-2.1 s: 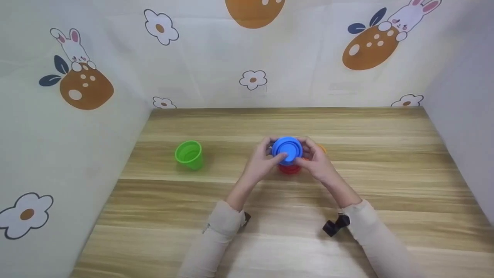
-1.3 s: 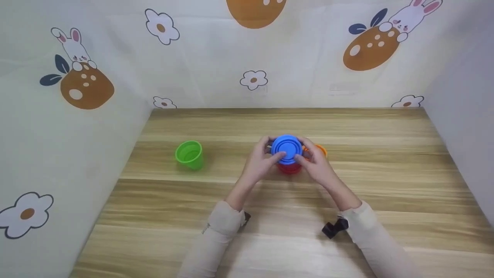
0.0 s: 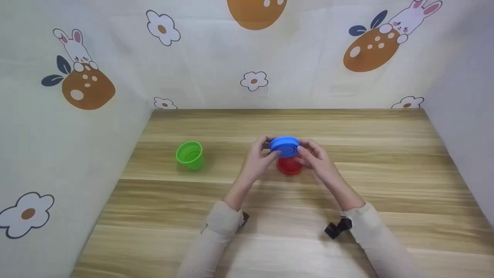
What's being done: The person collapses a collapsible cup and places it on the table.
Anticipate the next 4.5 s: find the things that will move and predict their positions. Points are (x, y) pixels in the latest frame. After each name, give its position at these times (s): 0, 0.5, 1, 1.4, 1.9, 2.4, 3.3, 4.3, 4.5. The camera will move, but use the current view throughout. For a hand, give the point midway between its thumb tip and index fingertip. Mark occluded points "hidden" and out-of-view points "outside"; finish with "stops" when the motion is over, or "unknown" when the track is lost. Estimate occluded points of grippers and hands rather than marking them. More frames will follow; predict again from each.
blue collapsible cup: (285, 147) (287, 148) (288, 149) (290, 148) (287, 150) (283, 148) (278, 145) (270, 147) (268, 148)
left hand: (276, 147) (278, 149) (281, 150) (279, 149) (277, 149) (274, 148) (270, 146) (261, 148) (260, 149)
right hand: (293, 148) (293, 147) (294, 148) (295, 147) (292, 149) (289, 149) (283, 147) (273, 148) (272, 150)

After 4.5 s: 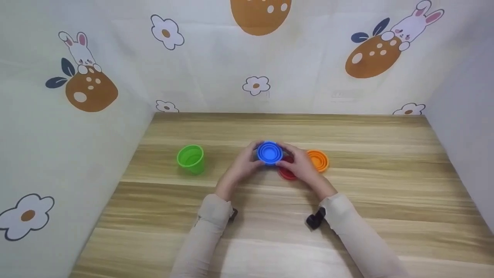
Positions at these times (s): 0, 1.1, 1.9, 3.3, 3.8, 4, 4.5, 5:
left hand: (261, 153) (257, 161) (257, 161) (258, 160) (256, 155) (254, 153) (249, 151) (243, 147)

